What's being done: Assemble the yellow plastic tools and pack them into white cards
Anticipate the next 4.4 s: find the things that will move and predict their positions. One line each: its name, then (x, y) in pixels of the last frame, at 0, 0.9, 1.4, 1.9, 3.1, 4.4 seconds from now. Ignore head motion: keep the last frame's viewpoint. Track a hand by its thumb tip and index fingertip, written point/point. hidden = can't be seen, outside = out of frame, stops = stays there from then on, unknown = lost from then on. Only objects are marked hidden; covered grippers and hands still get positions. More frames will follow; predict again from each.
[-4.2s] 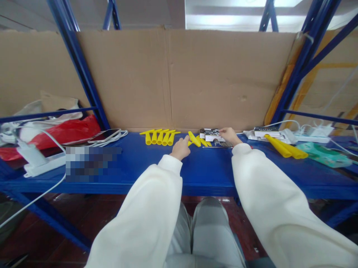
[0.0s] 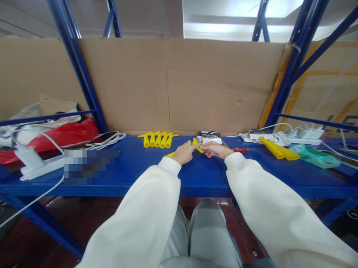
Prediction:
metal scraper blade: (201, 145) (208, 148) (207, 147) (207, 146) (199, 143) (204, 144)
left hand: (191, 150)/(200, 144) (195, 152)/(207, 147) (194, 150)/(206, 145) (195, 150)/(206, 146) (191, 149)/(199, 144) (196, 149)/(203, 144)
right hand: (196, 148)/(200, 148) (200, 139)/(205, 143) (199, 136)/(206, 141) (199, 136)/(205, 140) (197, 147)/(203, 149) (204, 137)/(206, 141)

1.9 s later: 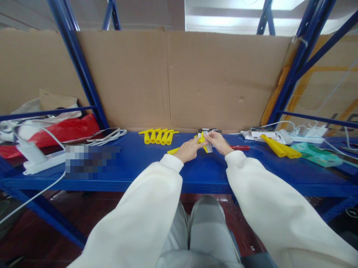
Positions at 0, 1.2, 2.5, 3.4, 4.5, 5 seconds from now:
metal scraper blade: (208, 143) (200, 140) (205, 141) (199, 144) stops
left hand: (195, 148)/(207, 143) (192, 146)/(199, 141) (197, 146)/(204, 142) (192, 148)/(197, 144) stops
right hand: (200, 133)/(206, 137) (197, 144)/(204, 147) (205, 134)/(207, 139) (207, 145)/(206, 141) (211, 126)/(211, 128) (205, 139)/(205, 137)

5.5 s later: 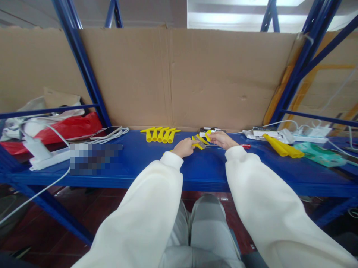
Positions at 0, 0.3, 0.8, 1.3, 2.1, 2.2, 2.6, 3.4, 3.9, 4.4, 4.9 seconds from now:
metal scraper blade: (201, 142) (201, 142) (201, 142) (201, 143) (206, 150) (206, 150) (206, 150) (205, 151) (205, 151) (203, 144) (204, 144)
yellow plastic clamp plate: (208, 137) (206, 136) (205, 136) (205, 136) (204, 137) (204, 137) (204, 140) (209, 151) (211, 148) (211, 143) (211, 143)
left hand: (193, 146)/(199, 141) (193, 146)/(199, 142) (193, 146)/(198, 142) (194, 146)/(198, 142) (194, 147)/(199, 142) (194, 147)/(198, 142) (190, 149)/(196, 144) (191, 151)/(196, 149) (192, 151)/(197, 148) (195, 147)/(201, 144) (196, 146)/(202, 141)

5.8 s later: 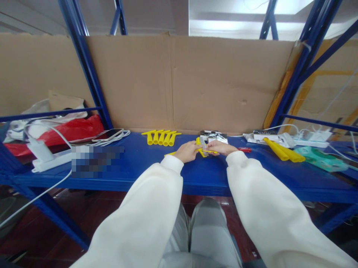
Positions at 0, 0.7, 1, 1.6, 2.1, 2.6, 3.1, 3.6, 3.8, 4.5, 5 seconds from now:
metal scraper blade: (204, 146) (208, 151) (209, 151) (206, 148) (204, 144) stops
yellow plastic clamp plate: (211, 152) (212, 145) (212, 144) (211, 146) (210, 150) (210, 150) (210, 151) (210, 149) (209, 145) (210, 141) (206, 142)
right hand: (200, 151)/(208, 152) (201, 140)/(209, 145) (201, 140)/(210, 144) (200, 141)/(206, 144) (201, 148)/(206, 149) (201, 147)/(208, 150) (200, 149)/(207, 152) (201, 146)/(209, 149) (205, 142)/(210, 145) (205, 139)/(210, 140) (203, 139)/(207, 141)

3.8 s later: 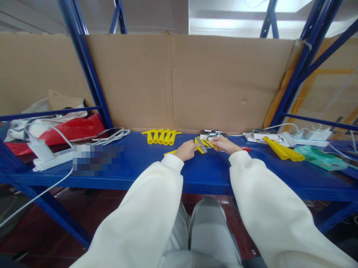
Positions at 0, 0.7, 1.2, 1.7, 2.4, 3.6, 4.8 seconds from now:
metal scraper blade: (201, 145) (202, 145) (202, 145) hidden hidden (208, 149) (212, 152)
yellow plastic clamp plate: (209, 144) (210, 140) (206, 141) (201, 144) (202, 146) (204, 148) (207, 150)
left hand: (195, 148)/(201, 145) (195, 148)/(200, 145) (196, 149)/(200, 140) (196, 150)/(199, 135) (196, 149)/(203, 138) (199, 152)/(205, 149) (202, 153)/(207, 151)
right hand: (205, 141)/(211, 144) (205, 138)/(210, 139) (203, 138)/(208, 140) (197, 140)/(202, 143) (201, 143)/(204, 138) (218, 145)/(216, 148) (213, 146)/(211, 145)

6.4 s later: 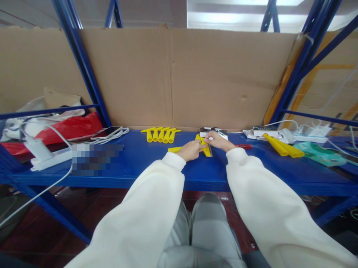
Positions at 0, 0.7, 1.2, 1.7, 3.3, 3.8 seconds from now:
yellow plastic scraper handle: (197, 148) (197, 148) (197, 148) (197, 146) (189, 145) (189, 146)
left hand: (200, 150)/(205, 149) (199, 149)/(205, 148) (200, 149)/(205, 148) (200, 148)/(205, 147) (188, 148)/(191, 145) (189, 148)/(191, 145)
right hand: (204, 139)/(204, 142) (203, 140)/(204, 141) (204, 138)/(206, 136) (200, 139)/(204, 140) (221, 142)/(221, 142) (220, 141)/(219, 142)

